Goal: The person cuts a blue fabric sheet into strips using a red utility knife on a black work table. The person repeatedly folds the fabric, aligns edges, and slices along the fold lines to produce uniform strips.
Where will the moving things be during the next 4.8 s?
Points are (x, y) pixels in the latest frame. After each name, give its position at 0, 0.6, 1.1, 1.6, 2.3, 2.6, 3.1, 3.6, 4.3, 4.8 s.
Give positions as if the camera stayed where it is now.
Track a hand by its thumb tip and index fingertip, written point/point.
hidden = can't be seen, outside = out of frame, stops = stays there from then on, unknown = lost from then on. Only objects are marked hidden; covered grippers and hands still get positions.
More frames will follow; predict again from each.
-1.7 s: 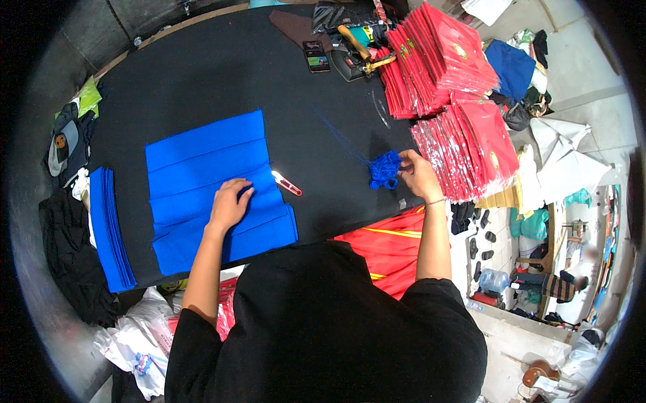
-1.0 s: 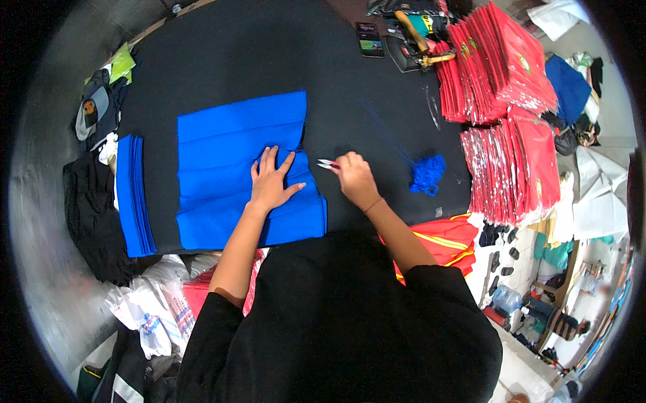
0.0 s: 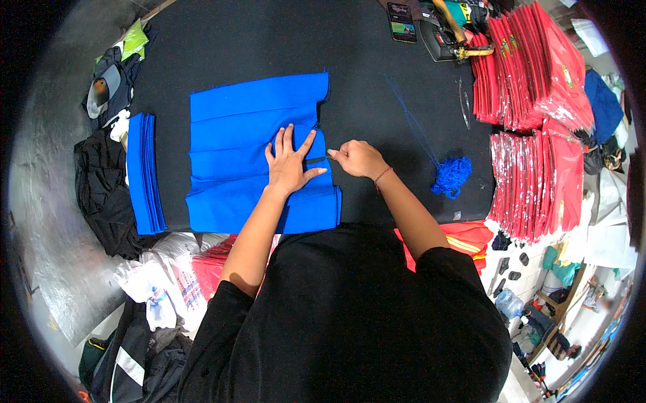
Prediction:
red thread snips: (331, 155) (344, 165) (338, 175) (332, 186) (328, 183) (330, 182) (365, 169) stops
left hand: (323, 172)/(315, 132) (322, 180)/(318, 171) (325, 179)/(317, 176) (322, 197)/(315, 191) (320, 196)/(313, 189) (320, 195)/(314, 189) (318, 197)/(311, 188) (205, 216)/(191, 215) (213, 178)/(205, 178) (268, 151)/(275, 134)
right hand: (330, 153)/(345, 162) (345, 163)/(357, 174) (341, 172)/(348, 183) (336, 180)/(343, 194) (330, 177)/(339, 190) (333, 177)/(341, 189) (316, 206)/(324, 191) (334, 159)/(331, 160) (329, 173)/(341, 169) (275, 206)/(281, 202)

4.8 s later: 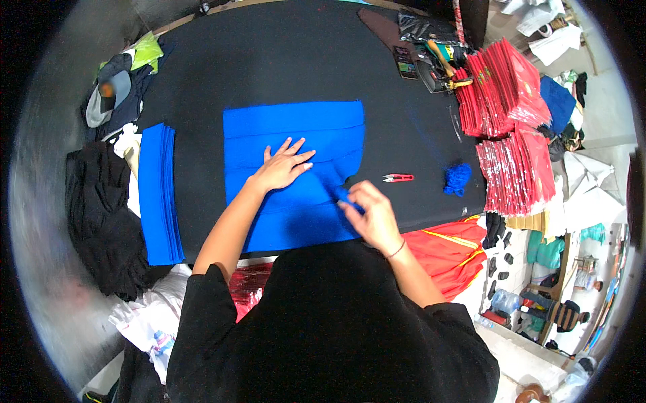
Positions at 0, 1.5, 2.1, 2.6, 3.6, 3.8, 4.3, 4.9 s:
blue fabric sheet: (295, 161) (295, 151) (295, 151) (295, 151) (295, 151) (294, 150) (299, 186) (302, 207)
left hand: (307, 170)/(310, 155) (230, 234)/(229, 236) (235, 226)/(228, 241) (234, 240)/(229, 232) (222, 193)/(213, 196) (236, 179)/(224, 182) (209, 208)/(203, 195) (370, 227)/(368, 205)
right hand: (343, 209)/(349, 204) (385, 207)/(390, 210) (384, 210)/(394, 207) (383, 210)/(394, 208) (379, 178)/(388, 185) (356, 173)/(368, 172) (381, 196)/(395, 198) (379, 204)/(390, 203)

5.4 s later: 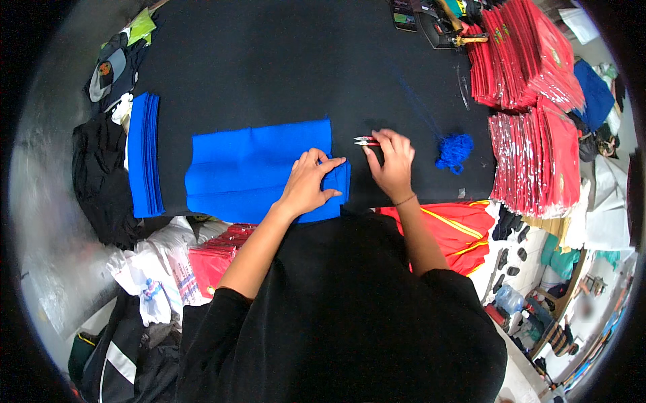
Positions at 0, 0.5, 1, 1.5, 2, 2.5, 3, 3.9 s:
red thread snips: (368, 141) (354, 180) (350, 178) (369, 164) (340, 155) (343, 150) (353, 127) (342, 122)
left hand: (337, 195)/(343, 161) (337, 194)/(341, 158) (336, 195)/(341, 158) (340, 205)/(344, 170) (345, 206)/(348, 172) (347, 206)/(352, 180) (337, 141)/(321, 140) (335, 143)/(326, 144)
right hand: (369, 150)/(376, 138) (353, 186)/(356, 176) (348, 184)/(352, 176) (365, 171)/(369, 165) (344, 160)/(346, 155) (346, 156)/(350, 152) (354, 132)/(358, 126) (348, 126)/(349, 115)

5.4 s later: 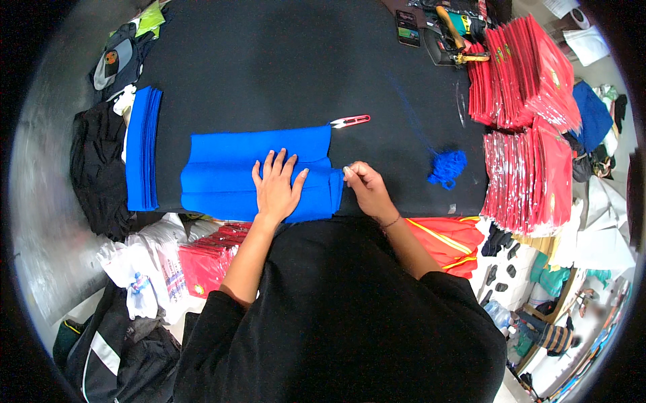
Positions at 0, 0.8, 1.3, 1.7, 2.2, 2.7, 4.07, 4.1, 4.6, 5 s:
blue fabric sheet: (257, 171) (261, 171) (262, 173) (262, 172) (265, 171) (265, 171) (264, 169) (264, 169) (266, 165) (270, 163)
left hand: (304, 173)/(293, 156) (292, 162)/(282, 152) (257, 151)/(238, 144) (255, 150)/(234, 144) (249, 149)/(219, 142) (247, 148)/(219, 141) (250, 139)/(218, 134) (251, 138)/(218, 132) (253, 125)/(221, 121) (255, 121)/(219, 119)
right hand: (346, 173)/(346, 180) (365, 140)/(362, 153) (337, 145)/(337, 152) (377, 166)/(384, 161) (383, 169)/(392, 164) (386, 167)/(396, 161) (350, 149)/(356, 156) (345, 143)/(349, 152) (390, 170)/(401, 163) (391, 128)/(388, 135)

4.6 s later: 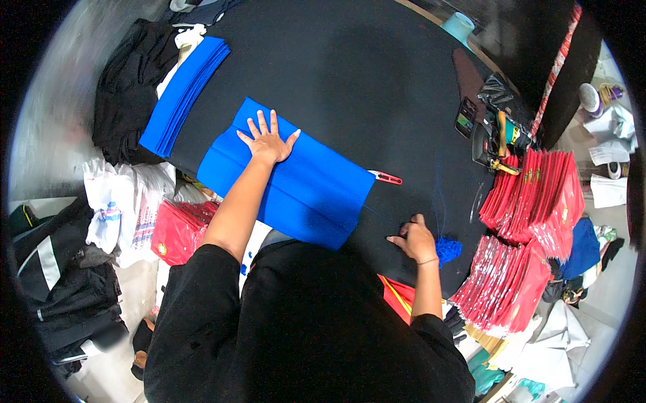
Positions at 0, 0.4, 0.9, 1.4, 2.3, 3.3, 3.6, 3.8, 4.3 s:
right hand: (395, 232)/(406, 231) (415, 199)/(409, 204) (393, 184)/(387, 192) (377, 206)/(379, 210) (370, 197)/(371, 207) (367, 188)/(365, 195) (370, 187)/(364, 192) (370, 188)/(364, 190) (362, 186)/(361, 190)

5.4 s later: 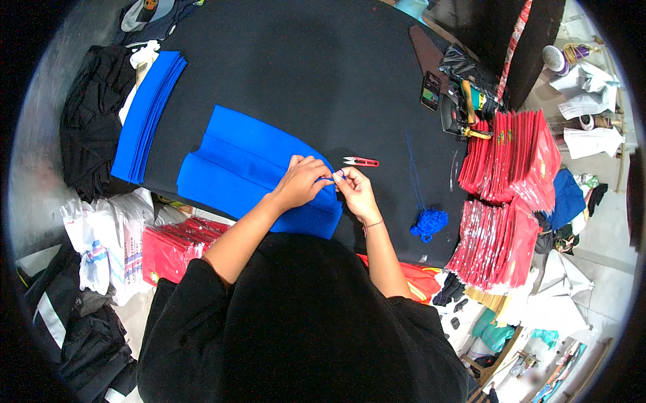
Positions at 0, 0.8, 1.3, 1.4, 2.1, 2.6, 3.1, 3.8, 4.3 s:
blue fabric sheet: (260, 167) (260, 167) (260, 167) (259, 167) (272, 170) (274, 174) (271, 173) stops
left hand: (330, 183)/(327, 179) (329, 183)/(327, 176) (331, 187)/(329, 173) (329, 188)/(328, 171) (260, 161)/(257, 154) (307, 177)/(307, 171) (340, 176)/(337, 174) (343, 165)/(336, 161) (344, 165)/(337, 162)
right hand: (333, 177)/(335, 176) (337, 175)/(334, 175) (330, 181)/(333, 187) (329, 179)/(332, 185) (346, 186)/(346, 191) (350, 191)/(350, 194) (344, 188)/(343, 189) (331, 179)/(339, 174) (332, 175)/(335, 175)

